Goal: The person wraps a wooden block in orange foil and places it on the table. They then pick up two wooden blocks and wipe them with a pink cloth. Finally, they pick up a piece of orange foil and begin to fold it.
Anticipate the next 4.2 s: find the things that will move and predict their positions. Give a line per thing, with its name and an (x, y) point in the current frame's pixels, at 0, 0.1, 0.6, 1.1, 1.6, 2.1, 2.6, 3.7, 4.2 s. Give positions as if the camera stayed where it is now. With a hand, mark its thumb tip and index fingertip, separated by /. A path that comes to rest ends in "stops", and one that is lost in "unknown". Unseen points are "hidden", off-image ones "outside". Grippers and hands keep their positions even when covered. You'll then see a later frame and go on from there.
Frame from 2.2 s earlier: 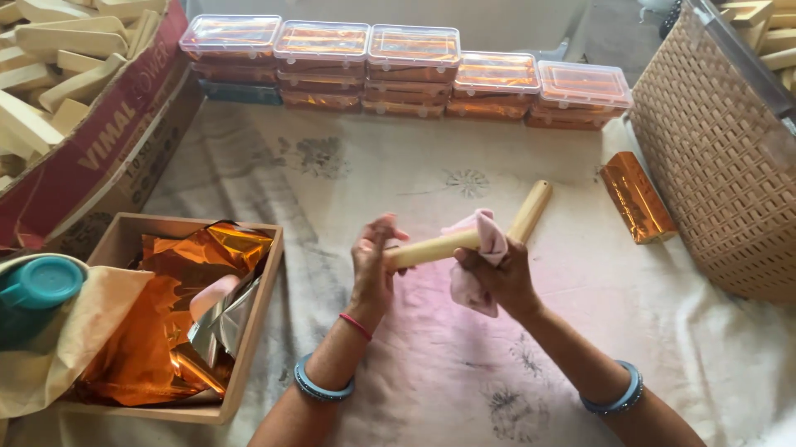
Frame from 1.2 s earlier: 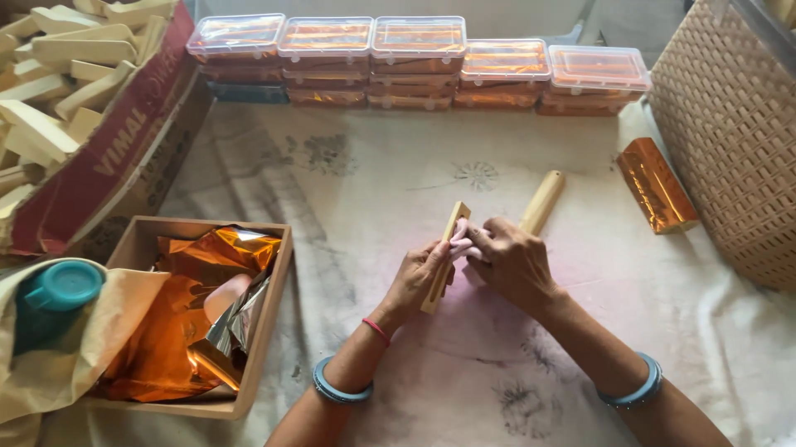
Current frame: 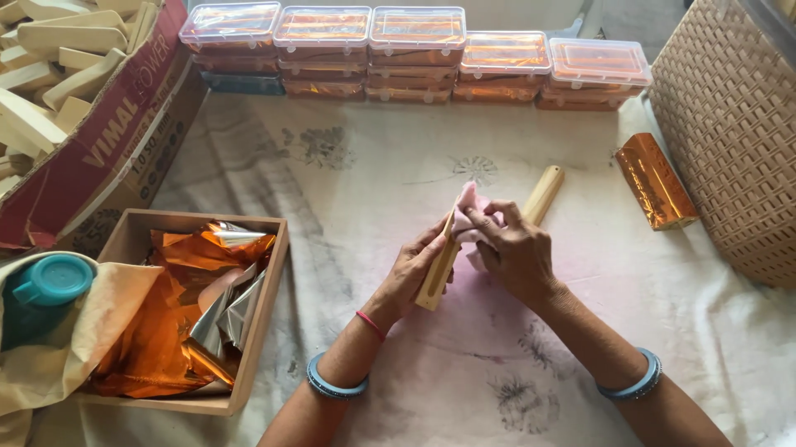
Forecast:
slotted wooden block: (439, 263) (438, 262) (436, 255) (429, 221) (428, 235) (431, 239) (433, 236) (455, 252) (465, 252)
rounded wooden block: (539, 201) (539, 201) (539, 201) (539, 201) (539, 201) (539, 201) (519, 238) (466, 244) (476, 250)
pink cloth: (470, 216) (470, 217) (469, 225) (438, 277) (503, 298) (703, 309) stops
left hand: (442, 236)/(455, 217) (442, 236)/(454, 218) (445, 239)/(453, 217) (428, 229)/(427, 202) (427, 223)/(427, 202) (419, 218)/(438, 207) (423, 219)/(438, 206) (445, 232)/(451, 205) (467, 248)/(465, 210)
right hand: (479, 235)/(468, 206) (473, 238)/(463, 206) (472, 247)/(462, 218) (440, 289)/(426, 278) (504, 301)/(499, 291) (555, 209)/(578, 196) (511, 251)/(524, 218) (466, 241)/(475, 215) (473, 239)/(477, 215)

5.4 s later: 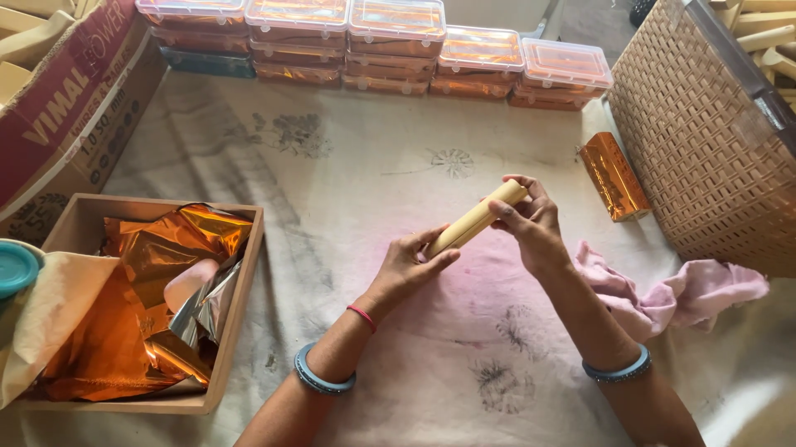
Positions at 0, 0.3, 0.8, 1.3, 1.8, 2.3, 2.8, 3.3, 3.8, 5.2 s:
slotted wooden block: (479, 225) (458, 238) (455, 243) (457, 245) (457, 246) (491, 219) (530, 207) (521, 193) (518, 202) (519, 215)
rounded wooden block: (475, 217) (458, 231) (455, 235) (457, 236) (456, 237) (491, 211) (530, 200) (521, 206) (523, 193) (513, 229)
left hand: (449, 248)/(450, 226) (432, 250)/(430, 218) (429, 250)/(422, 207) (391, 212)/(400, 188) (394, 214)/(404, 194) (393, 214)/(402, 195) (406, 215)/(412, 200) (418, 222)/(421, 200) (427, 235)/(427, 207) (144, 314)/(137, 331)
right hand: (494, 205)/(502, 181) (490, 235)/(490, 214) (479, 253)/(471, 217) (483, 253)/(475, 224) (483, 254)/(472, 223) (513, 233)/(511, 204) (539, 230)/(547, 191) (532, 228)/(538, 197) (535, 216)/(545, 198) (527, 245)/(543, 216)

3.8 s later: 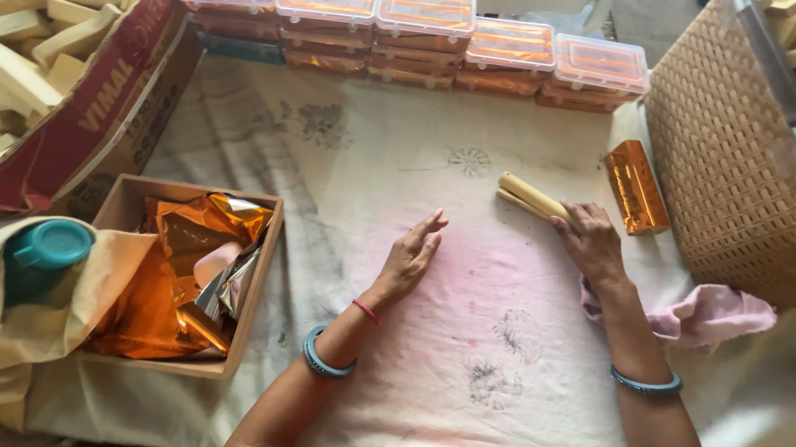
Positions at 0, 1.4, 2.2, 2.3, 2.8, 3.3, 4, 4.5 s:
slotted wooden block: (534, 206) (534, 219) (526, 228) stops
rounded wooden block: (539, 197) (526, 232) (520, 244) stops
orange and silver foil sheet: (229, 288) (229, 288) (217, 289) (219, 285) (221, 291) (217, 293) (213, 307) (216, 305)
pink stone: (216, 263) (216, 263) (216, 263) (216, 263) (216, 263) (216, 263) (204, 275) (211, 273)
left hand: (437, 236)/(439, 208) (175, 297)/(169, 309) (203, 319)/(195, 295) (198, 318)/(191, 296) (196, 313)/(192, 312) (206, 315)/(182, 330) (168, 316)/(180, 314) (178, 314)/(177, 313)
right hand: (549, 221)/(562, 203) (539, 249)/(559, 221) (324, 284)/(317, 256) (279, 296)/(267, 266) (240, 301)/(226, 277) (194, 285)/(180, 269) (186, 310)/(163, 279) (187, 281)/(180, 251)

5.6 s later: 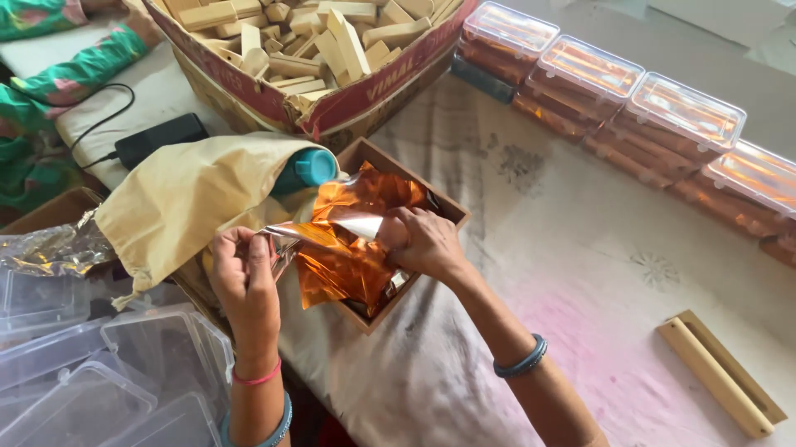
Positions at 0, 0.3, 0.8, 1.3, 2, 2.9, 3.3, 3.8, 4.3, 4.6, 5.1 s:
orange and silver foil sheet: (301, 238) (301, 233) (236, 237) (286, 270) (424, 287) (531, 319) (531, 333) (532, 336) (531, 338) (531, 338) (562, 310)
pink stone: (393, 232) (391, 231) (389, 233) (390, 239) (397, 228) (397, 228) (402, 227) (378, 211) (387, 224) (394, 229) (396, 227)
pile of orange foil sheets: (357, 236) (355, 237) (351, 231) (353, 234) (353, 235) (365, 231) (367, 226) (373, 231) (370, 229) (374, 226) (366, 227)
left hand: (258, 239)/(257, 240) (245, 237)/(246, 237) (149, 261)/(156, 255) (237, 247)/(236, 249) (385, 237)/(394, 244) (366, 228)/(355, 231) (424, 246)/(374, 219) (402, 225)/(352, 210) (402, 245)/(369, 213) (399, 217)/(382, 202) (565, 310)/(556, 275)
right hand: (392, 251)/(394, 207) (388, 249)/(386, 210) (390, 259)/(381, 208) (401, 259)/(374, 230) (477, 293)/(455, 251) (563, 322)/(554, 318) (557, 328)/(549, 327) (557, 330)/(549, 329) (553, 328)/(545, 329) (556, 327)/(547, 326) (592, 312)/(579, 309)

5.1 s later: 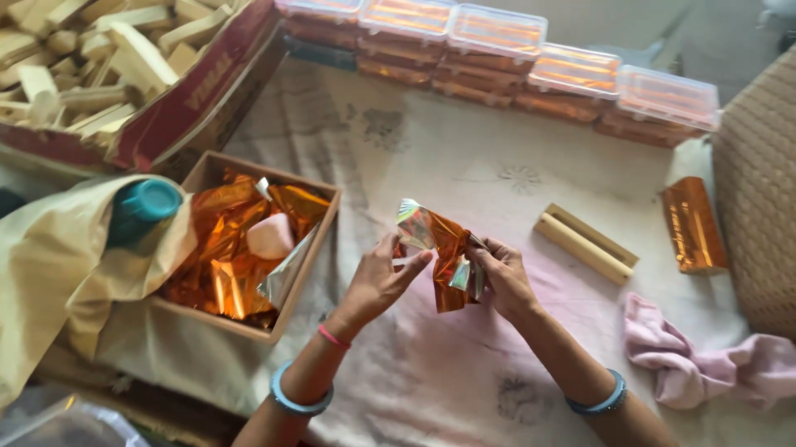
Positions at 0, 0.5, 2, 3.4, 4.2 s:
orange and silver foil sheet: (444, 255) (488, 238) (506, 230) (465, 237) (477, 246)
left hand: (433, 255)/(425, 226) (436, 203)/(430, 195) (468, 234)/(459, 216) (459, 231)/(471, 236) (461, 239)/(468, 246)
right hand: (474, 246)/(465, 248) (515, 238)/(508, 238) (531, 230)/(526, 227) (526, 239)/(498, 233) (517, 238)/(514, 237)

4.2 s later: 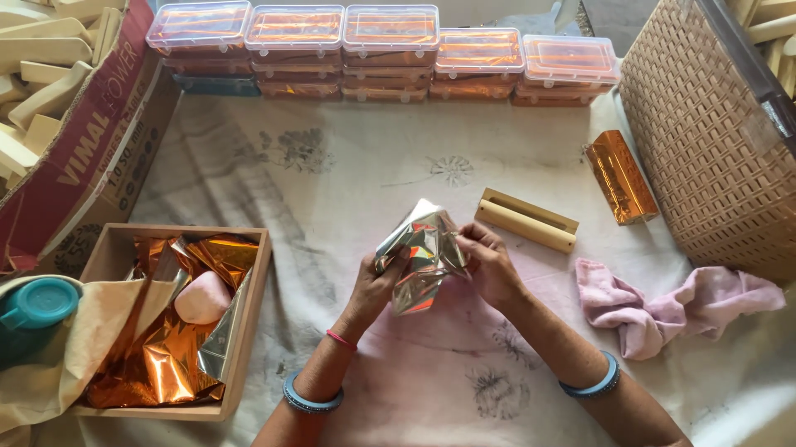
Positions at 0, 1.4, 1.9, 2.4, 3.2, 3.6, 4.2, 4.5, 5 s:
orange and silver foil sheet: (423, 255) (451, 269) (435, 269) (466, 252) (443, 267) (447, 264) (445, 264) (444, 256) (436, 260)
left hand: (405, 252)/(415, 257) (400, 263)/(398, 257) (393, 264)/(378, 274) (411, 248)/(414, 220) (449, 314)/(441, 291) (438, 297)/(429, 262) (431, 301)/(435, 267) (422, 304)/(425, 271) (419, 301)/(421, 286)
right hand: (460, 238)/(457, 237) (530, 212)/(530, 209) (476, 225)/(478, 222) (462, 234)/(470, 229) (462, 232)/(468, 230) (464, 231)/(471, 232) (470, 233)/(473, 222) (405, 289)/(399, 271) (424, 259)/(416, 235)

